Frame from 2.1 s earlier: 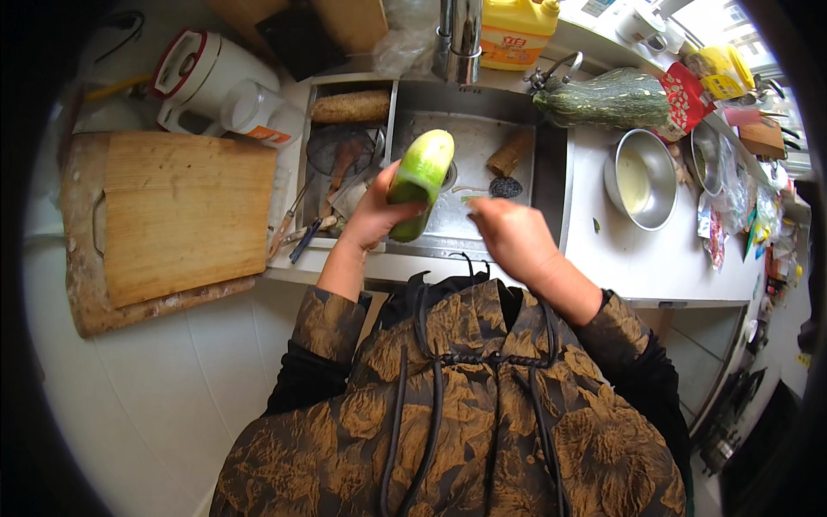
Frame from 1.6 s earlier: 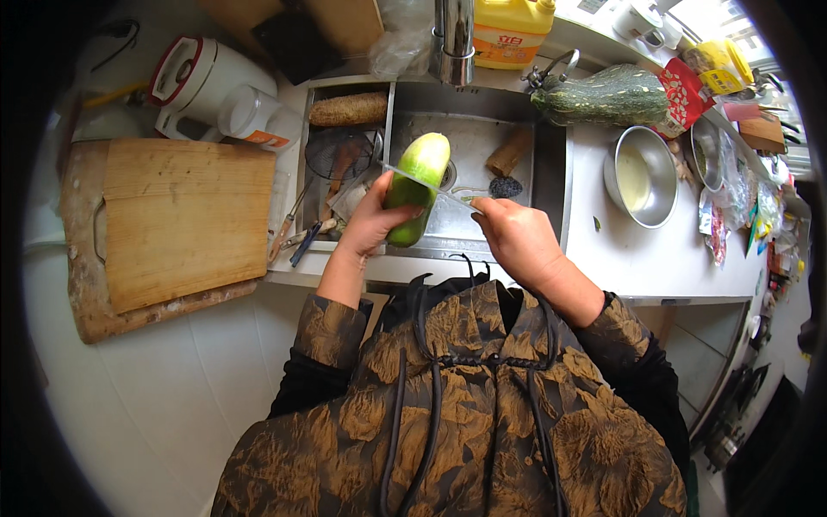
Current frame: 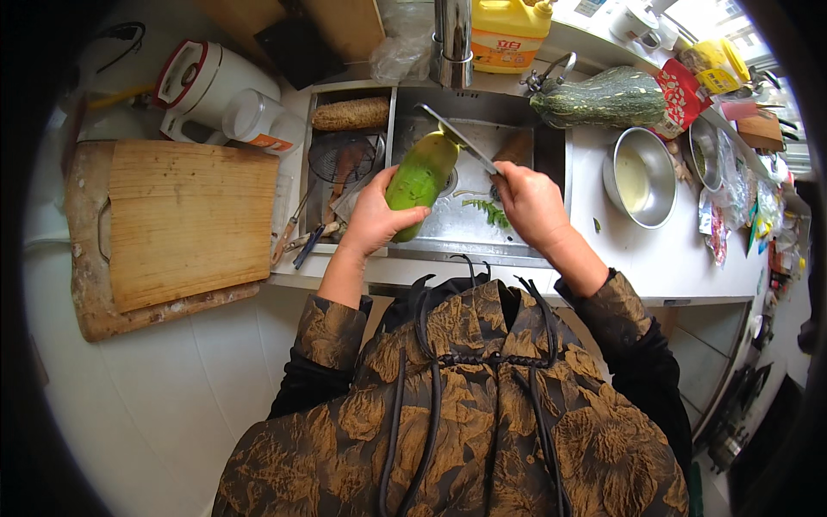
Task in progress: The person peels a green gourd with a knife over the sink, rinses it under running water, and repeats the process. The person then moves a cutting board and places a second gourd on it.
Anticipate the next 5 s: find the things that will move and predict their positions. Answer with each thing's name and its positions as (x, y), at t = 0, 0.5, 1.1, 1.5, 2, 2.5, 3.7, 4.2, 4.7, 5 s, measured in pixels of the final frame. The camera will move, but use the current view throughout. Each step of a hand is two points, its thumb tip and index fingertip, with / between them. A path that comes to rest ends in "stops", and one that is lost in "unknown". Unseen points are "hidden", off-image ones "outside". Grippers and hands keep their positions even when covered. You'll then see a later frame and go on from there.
green gourd with a pale tip: (420, 182) (415, 182) (403, 177) (403, 168) (465, 114) (485, 106) (388, 162) (432, 141) (396, 138) (406, 139)
steel cleaver: (465, 145) (451, 188) (457, 177) (507, 175) (501, 182) (487, 177) (472, 138) (471, 171) (461, 134) (461, 152)
left hand: (427, 210)/(405, 170) (423, 211)/(408, 171) (396, 187)/(402, 176) (389, 167)/(411, 170) (433, 140)/(457, 100) (459, 130)/(468, 87) (367, 156)/(400, 152) (410, 127)/(448, 130) (377, 135)/(409, 128) (386, 137)/(419, 129)
right hand: (494, 181)/(498, 177) (483, 206)/(484, 201) (467, 214)/(473, 215) (500, 202)/(499, 217) (500, 201)/(504, 214) (489, 194)/(492, 203) (469, 145)/(466, 153) (462, 186)/(460, 192) (457, 147)/(456, 154) (458, 168)/(462, 177)

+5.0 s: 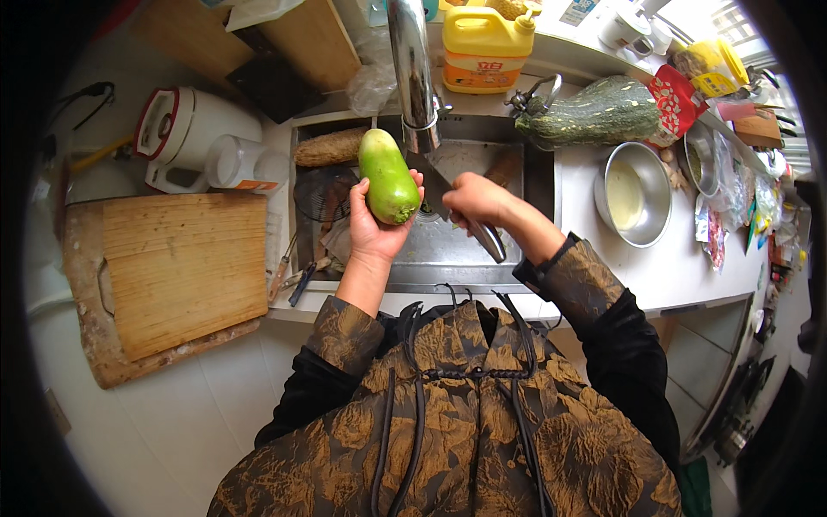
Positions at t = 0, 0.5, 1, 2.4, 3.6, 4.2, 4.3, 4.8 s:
green gourd with a pale tip: (388, 177) (405, 183) (443, 180) (429, 200) (435, 204) stops
steel cleaver: (442, 194) (517, 219) (584, 254) stops
left hand: (366, 178)/(400, 164) (394, 181)/(413, 175) (417, 167)/(438, 169) (430, 182)/(413, 163) (436, 184)/(435, 162) (426, 181)/(436, 161) stops
right hand: (442, 202)/(446, 212) (538, 266)/(540, 234) (583, 295)/(594, 269) (435, 141)/(439, 139) (451, 129)/(430, 140) (455, 128)/(427, 147) stops

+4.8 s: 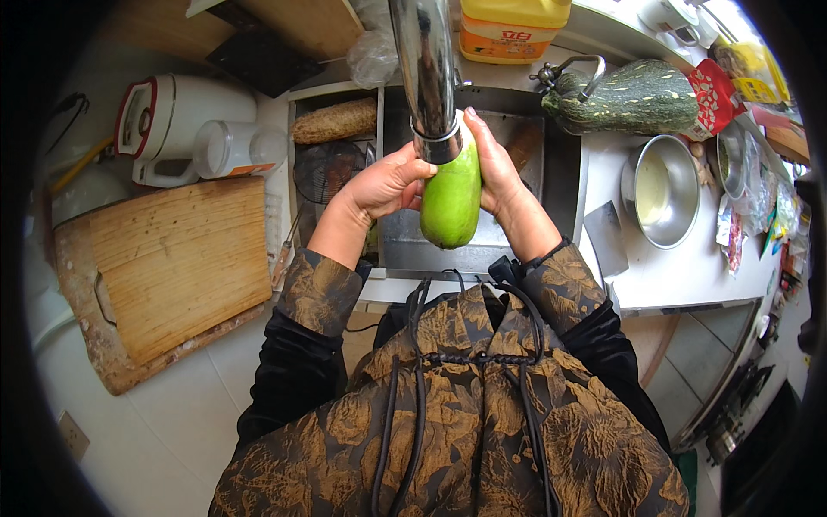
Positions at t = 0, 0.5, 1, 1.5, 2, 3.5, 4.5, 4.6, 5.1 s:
green gourd with a pale tip: (451, 191) (451, 187) (432, 174) (426, 128) (424, 143) (431, 175) stops
left hand: (433, 166)/(445, 141) (429, 144)/(446, 135) (428, 142)/(434, 134) (414, 88)/(445, 104) (430, 180)/(404, 142) (404, 156)/(435, 152) (405, 154)/(437, 149) (400, 148)/(443, 146) (391, 143)/(427, 135)
right hand: (469, 109)/(439, 126) (469, 101)/(432, 123) (437, 115)/(445, 121) (422, 122)/(453, 108) (430, 115)/(456, 108) (445, 155)/(443, 115) (456, 140)/(442, 116) (450, 142)/(440, 118) (432, 192)/(448, 138)

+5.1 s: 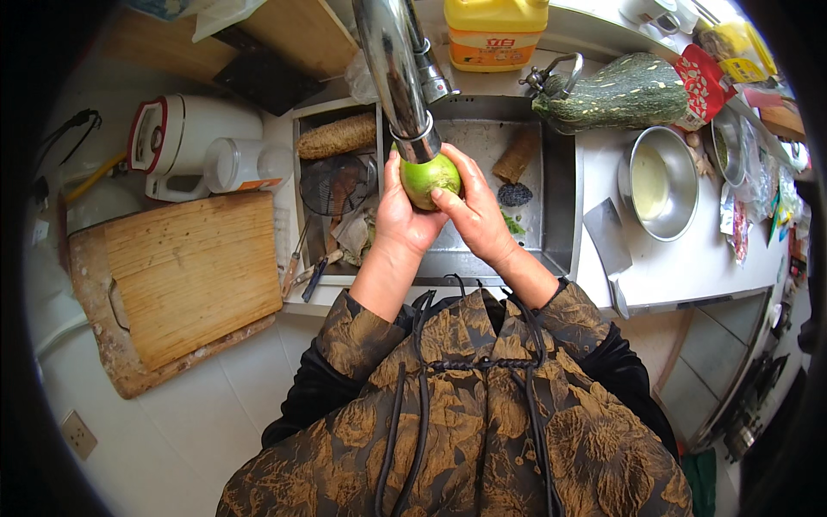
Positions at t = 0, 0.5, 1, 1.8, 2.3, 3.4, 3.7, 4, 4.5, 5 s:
green gourd with a pale tip: (429, 177) (429, 177) (424, 171) (411, 194) (417, 193) (424, 260) (410, 275) (416, 280) (420, 261) (402, 318)
steel cleaver: (609, 242) (609, 242) (609, 242) (609, 242) (609, 242) (609, 239) (614, 238) (527, 290) (416, 338) (433, 303)
left hand: (391, 153)/(424, 144) (400, 149)/(429, 143) (390, 160)/(423, 151) (427, 204)/(436, 164) (439, 217)/(419, 168) (445, 285)/(422, 222) (437, 281)/(422, 228) (437, 286)/(427, 230) (423, 286)/(429, 245) (415, 279)/(422, 239)
right hand: (430, 196)/(443, 145) (441, 199)/(450, 163) (460, 179)/(465, 156) (442, 200)/(426, 135) (455, 85)/(433, 71) (608, 296)/(626, 265) (603, 299)/(622, 270) (549, 293)/(547, 274) (485, 316)/(459, 297) (498, 300)/(480, 278)

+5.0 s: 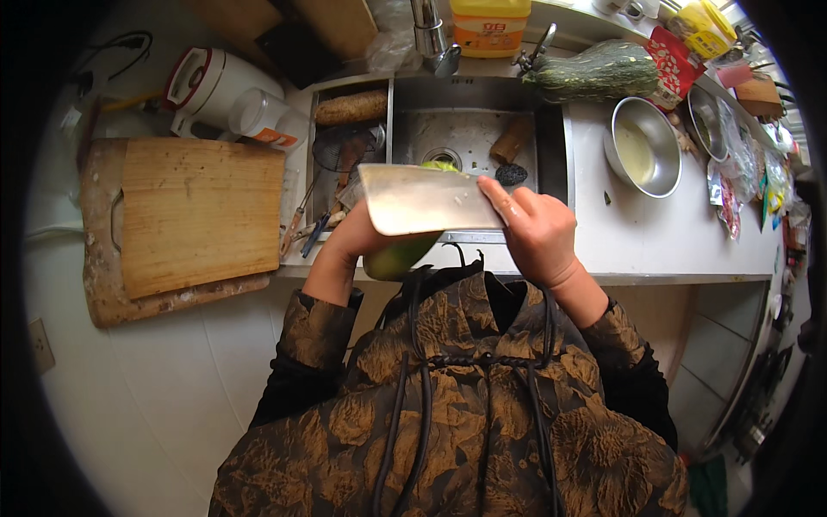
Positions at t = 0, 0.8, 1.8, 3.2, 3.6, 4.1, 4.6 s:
green gourd with a pale tip: (403, 246) (413, 217) (427, 167) (413, 161) (407, 163) (397, 168) (403, 173)
steel cleaver: (437, 200) (451, 150) (438, 141) (424, 132) (435, 120) (423, 129) (428, 148)
left hand: (419, 199)/(426, 169) (431, 230)/(424, 174) (430, 205)/(424, 159) (408, 191)/(404, 151) (415, 211)/(400, 163) (348, 187)/(379, 166) (369, 181)/(393, 166)
right hand: (499, 207)/(481, 175) (502, 200)/(488, 168) (489, 210)/(469, 176) (473, 205)/(450, 169) (478, 198)/(458, 162) (466, 206)/(441, 164) (462, 210)/(442, 174)

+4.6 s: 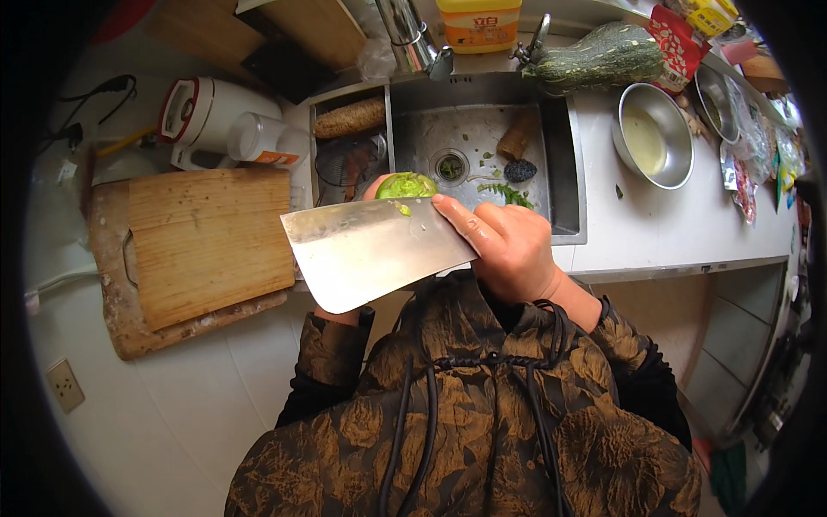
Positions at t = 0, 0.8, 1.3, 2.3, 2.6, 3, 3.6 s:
green gourd with a pale tip: (404, 189) (383, 211) (404, 228) (397, 229) (395, 242) (382, 225) (396, 242)
steel cleaver: (386, 249) (425, 179) (390, 223) (385, 229) (399, 209) (394, 186) (385, 204)
left hand: (370, 201)/(394, 181) (355, 191)/(389, 174) (343, 204)/(375, 189) (354, 204)/(384, 185) (379, 227)/(396, 199) (332, 206)/(381, 175) (353, 219)/(387, 193)
right hand: (464, 231)/(439, 198) (486, 199)/(467, 172) (463, 216)/(436, 189) (461, 223)/(434, 196) (471, 208)/(450, 186) (468, 201)/(445, 175) (457, 208)/(433, 173)

